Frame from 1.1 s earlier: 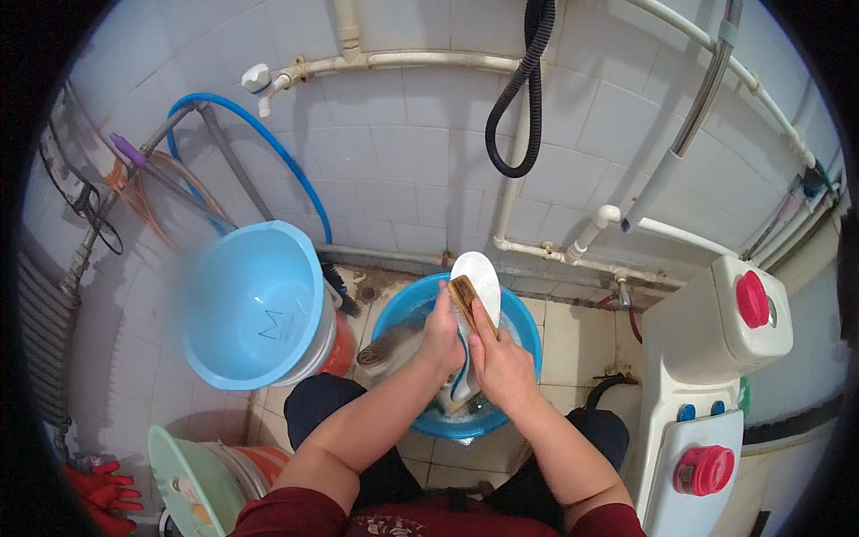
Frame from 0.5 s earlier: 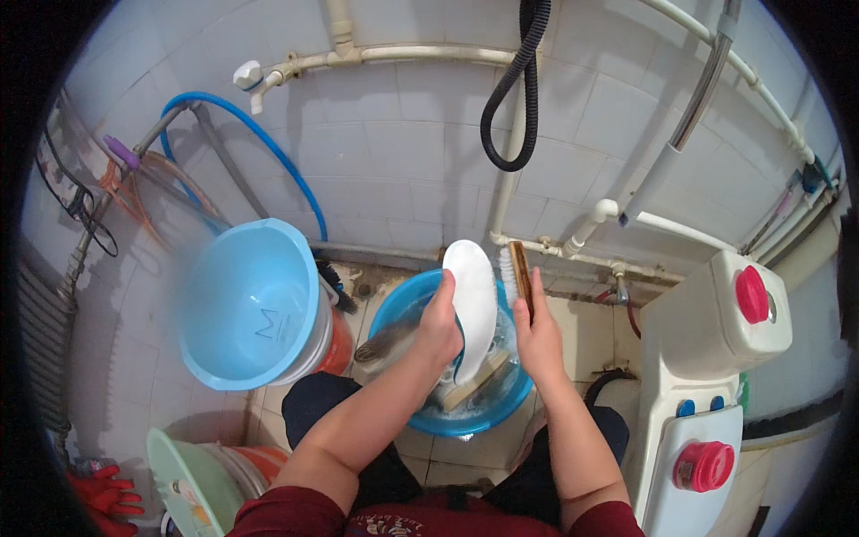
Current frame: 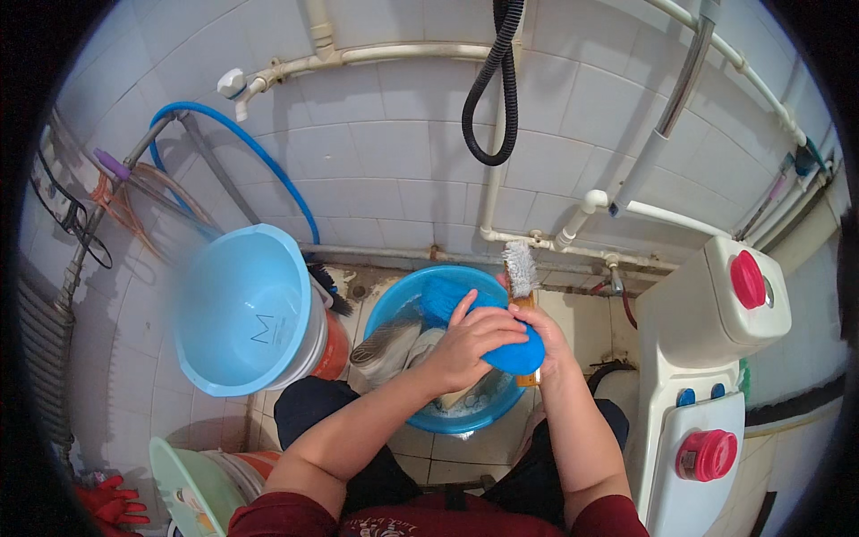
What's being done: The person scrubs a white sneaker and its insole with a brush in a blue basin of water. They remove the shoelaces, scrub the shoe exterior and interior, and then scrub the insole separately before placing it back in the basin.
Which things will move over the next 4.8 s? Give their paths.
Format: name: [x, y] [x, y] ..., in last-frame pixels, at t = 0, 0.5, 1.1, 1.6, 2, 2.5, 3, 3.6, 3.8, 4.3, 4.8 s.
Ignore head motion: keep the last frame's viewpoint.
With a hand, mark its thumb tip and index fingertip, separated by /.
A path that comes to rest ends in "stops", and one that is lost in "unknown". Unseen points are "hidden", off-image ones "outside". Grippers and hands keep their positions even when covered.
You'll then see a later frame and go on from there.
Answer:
blue and white insole: [481, 326] [496, 285] [421, 265] [441, 268] [445, 278] [466, 292] [430, 263] [444, 281] [469, 295] [472, 302] [467, 303]
wooden scrub brush with white bristles: [523, 298] [534, 301] [472, 291] [486, 284] [473, 293] [497, 285] [465, 312] [472, 292] [504, 289] [502, 296] [480, 294]
left hand: [496, 353]/[521, 342] [468, 298]/[473, 285] [434, 266]/[456, 251] [438, 263]/[464, 249] [443, 274]/[469, 266] [459, 282]/[488, 276] [416, 251]/[440, 235] [436, 268]/[469, 255] [462, 281]/[496, 276] [467, 277]/[494, 265] [453, 270]/[488, 258]
right hand: [513, 302]/[499, 283] [515, 302]/[519, 266] [478, 320]/[477, 284] [489, 310]/[492, 275] [483, 320]/[481, 286] [497, 310]/[502, 278] [468, 344]/[467, 300] [479, 320]/[480, 283] [495, 307]/[510, 266] [483, 322]/[512, 271] [483, 320]/[488, 279]

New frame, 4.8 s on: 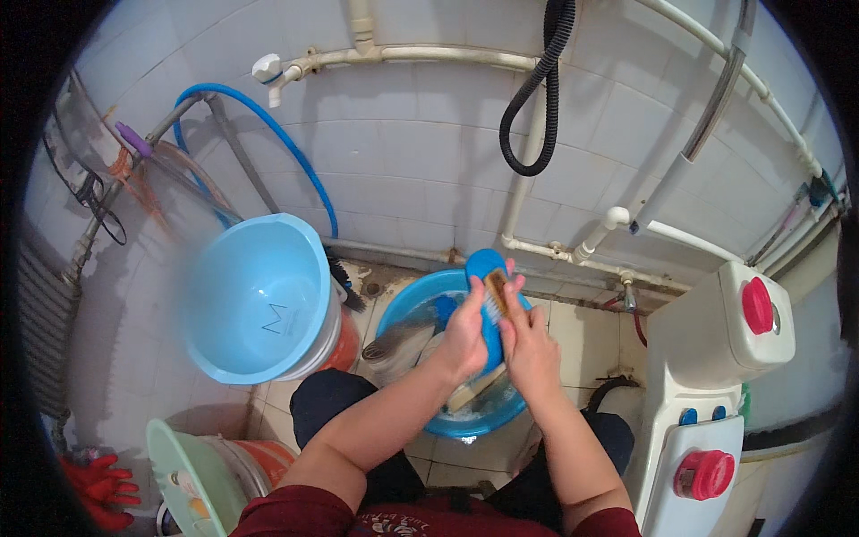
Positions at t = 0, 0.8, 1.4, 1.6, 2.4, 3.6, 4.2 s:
blue and white insole: [486, 309] [494, 312] [489, 328] [492, 318] [473, 278] [453, 271] [486, 293]
wooden scrub brush with white bristles: [499, 301] [516, 294] [504, 291] [517, 291] [484, 304] [486, 294] [524, 290]
left hand: [475, 276]/[509, 266] [503, 299]/[513, 284] [496, 301]/[505, 288] [482, 284]/[497, 279] [462, 273]/[500, 270] [452, 264]/[469, 251] [480, 285]/[497, 276]
right hand: [500, 327]/[509, 287] [519, 317]/[521, 284] [509, 316]/[510, 282] [516, 311]/[526, 275] [488, 332]/[495, 293] [485, 328]/[491, 292] [524, 299]/[531, 274]

